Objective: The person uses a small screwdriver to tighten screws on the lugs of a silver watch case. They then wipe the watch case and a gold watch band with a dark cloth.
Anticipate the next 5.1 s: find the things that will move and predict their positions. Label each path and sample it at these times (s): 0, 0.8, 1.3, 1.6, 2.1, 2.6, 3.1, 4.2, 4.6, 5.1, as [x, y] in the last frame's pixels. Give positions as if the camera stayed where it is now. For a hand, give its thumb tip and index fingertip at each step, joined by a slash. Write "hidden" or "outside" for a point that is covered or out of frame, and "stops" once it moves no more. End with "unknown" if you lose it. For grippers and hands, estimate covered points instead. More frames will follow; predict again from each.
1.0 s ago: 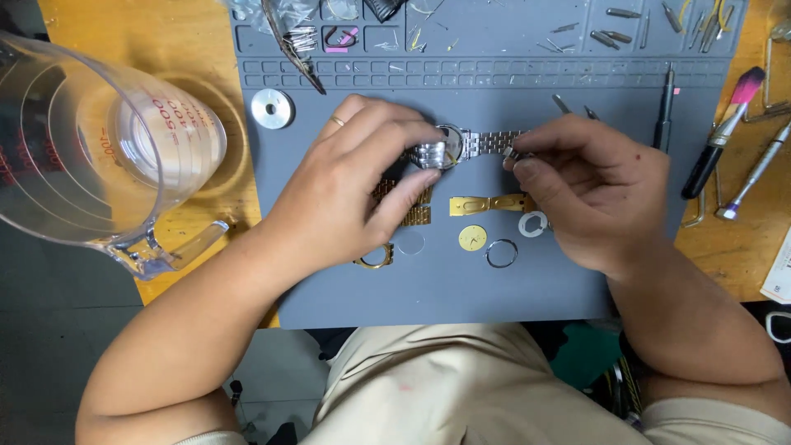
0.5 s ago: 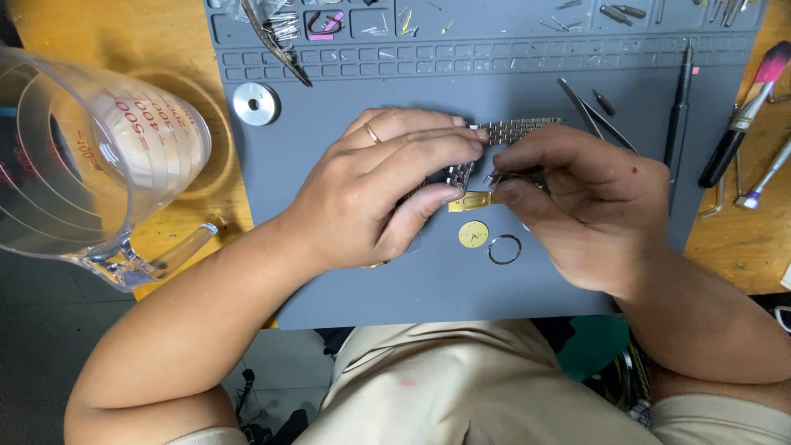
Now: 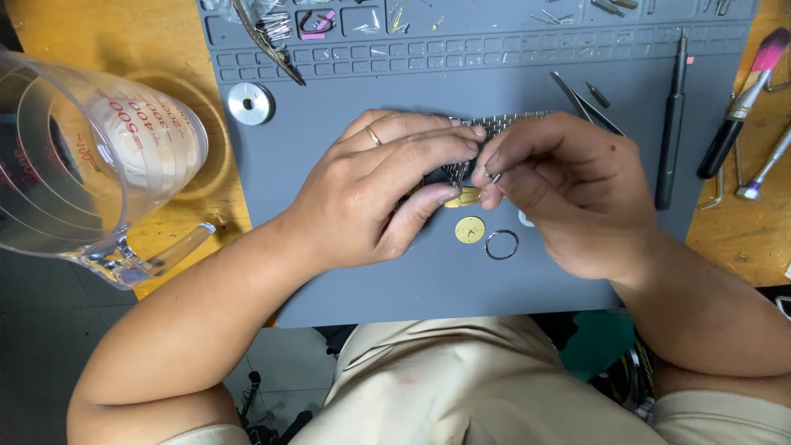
silver watch with metal link band: [457, 129] [456, 131] [455, 139] [456, 138] [435, 146] [419, 149] [435, 143] [410, 115] [400, 97] [401, 88]
small silver watch clasp: [493, 177] [477, 184] [472, 189] [470, 185] [448, 156] [443, 150] [477, 144] [450, 211] [457, 211] [458, 204]
left hand: [449, 181]/[471, 151] [458, 196]/[473, 157] [458, 202]/[479, 162] [454, 198]/[479, 162] [443, 183]/[452, 141] [435, 167]/[429, 124] [423, 138]/[417, 97] [424, 198]/[432, 186] [423, 183]/[421, 197] [429, 175]/[414, 203]
right hand: [502, 176]/[500, 172] [493, 188]/[488, 170] [480, 190]/[494, 178] [477, 186]/[492, 175] [460, 161]/[472, 151] [458, 155]/[455, 141] [490, 152]/[490, 135] [448, 234]/[461, 220] [455, 226]/[468, 218] [453, 218]/[472, 212]

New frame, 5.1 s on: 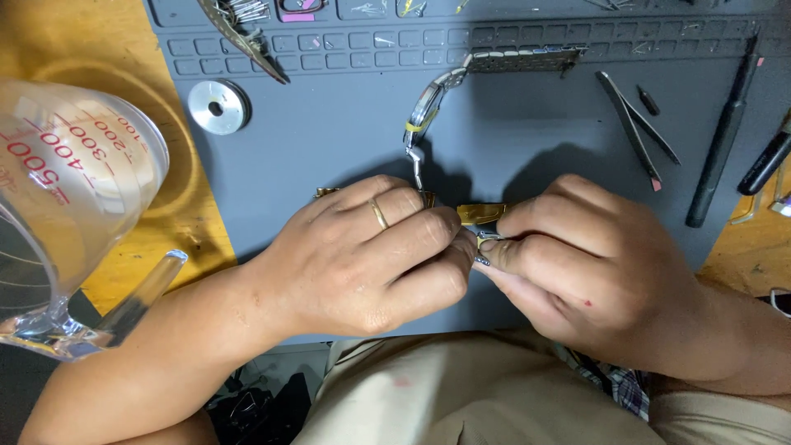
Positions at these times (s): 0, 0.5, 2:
silver watch with metal link band: [426, 109] [411, 133] [475, 165]
small silver watch clasp: [486, 242] [481, 221] [500, 272]
left hand: [460, 226]/[440, 257] [441, 249]/[442, 200] [474, 307]/[504, 259]
right hand: [479, 260]/[502, 252] [515, 246]/[492, 238] [505, 288]/[525, 271]

